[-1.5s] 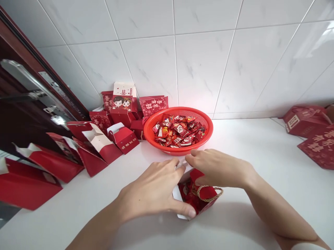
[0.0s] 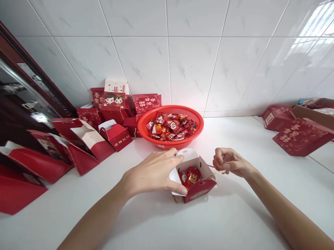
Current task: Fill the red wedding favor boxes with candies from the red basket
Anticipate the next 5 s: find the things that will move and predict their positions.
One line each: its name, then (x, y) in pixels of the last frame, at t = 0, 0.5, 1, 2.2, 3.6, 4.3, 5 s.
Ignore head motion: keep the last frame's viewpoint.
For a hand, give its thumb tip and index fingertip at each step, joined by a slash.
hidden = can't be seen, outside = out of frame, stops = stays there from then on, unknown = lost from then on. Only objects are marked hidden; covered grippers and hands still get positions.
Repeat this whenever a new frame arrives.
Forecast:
red favor box with rope handles: (194, 181) (193, 180) (190, 178) (188, 178) (197, 171) (198, 173) (215, 192)
left hand: (189, 191)/(182, 168) (187, 188)/(184, 165) (184, 174)/(182, 172) (185, 173)/(193, 156) (188, 157)/(188, 147) (197, 168)/(200, 151) (205, 131)/(207, 122)
right hand: (223, 166)/(221, 165) (219, 173)/(225, 179) (202, 165)/(208, 171) (199, 179)/(208, 176) (200, 158)/(197, 149) (204, 157)/(200, 151) (196, 132)/(194, 128)

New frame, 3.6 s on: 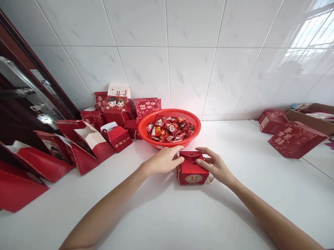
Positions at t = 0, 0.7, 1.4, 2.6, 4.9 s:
red favor box with rope handles: (193, 169) (193, 171) (200, 177) (239, 155) (290, 149)
left hand: (185, 158)/(186, 149) (193, 167)/(196, 152) (199, 132)/(202, 123) (202, 164)/(202, 155) (195, 177)/(195, 175)
right hand: (196, 158)/(194, 151) (200, 157)/(197, 152) (191, 133)/(190, 129) (232, 123)/(229, 116) (244, 133)/(240, 138)

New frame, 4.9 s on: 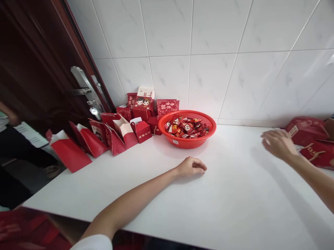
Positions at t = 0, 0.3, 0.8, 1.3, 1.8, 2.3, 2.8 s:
red favor box with slot handle: (70, 153) (70, 153) (70, 153) (131, 156) (182, 159) (184, 160) (182, 162)
left hand: (206, 173)/(206, 171) (193, 158)/(192, 156) (63, 118)/(59, 117) unknown
right hand: (263, 138)/(258, 143) outside outside/(156, 247) (160, 249)/(152, 245) (194, 139)/(194, 132) (197, 144)/(196, 135) (197, 149)/(190, 137)

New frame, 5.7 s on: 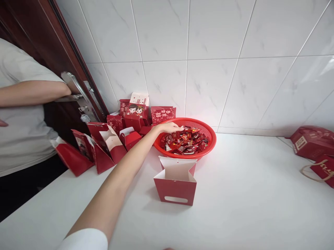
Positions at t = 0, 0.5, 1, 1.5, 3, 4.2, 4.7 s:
bunch of red wrapped candies: hidden hidden (190, 126) (197, 127) (198, 129) (192, 132) (190, 136)
left hand: (184, 132)/(179, 135) (186, 145)/(191, 143) unknown

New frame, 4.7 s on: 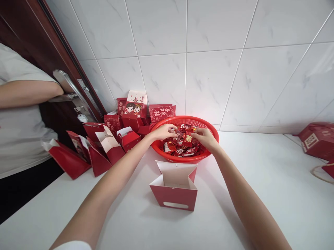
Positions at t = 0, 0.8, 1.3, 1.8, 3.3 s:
bunch of red wrapped candies: (190, 135) (196, 130) (197, 129) (201, 129) (206, 123)
left hand: (178, 138)/(177, 133) (173, 135)/(178, 123) (178, 131)/(179, 127) (188, 131)/(188, 128) unknown
right hand: (190, 133)/(192, 137) (195, 132)/(194, 131) (198, 129)/(197, 127) (202, 128)/(201, 125) (209, 119)/(210, 124)

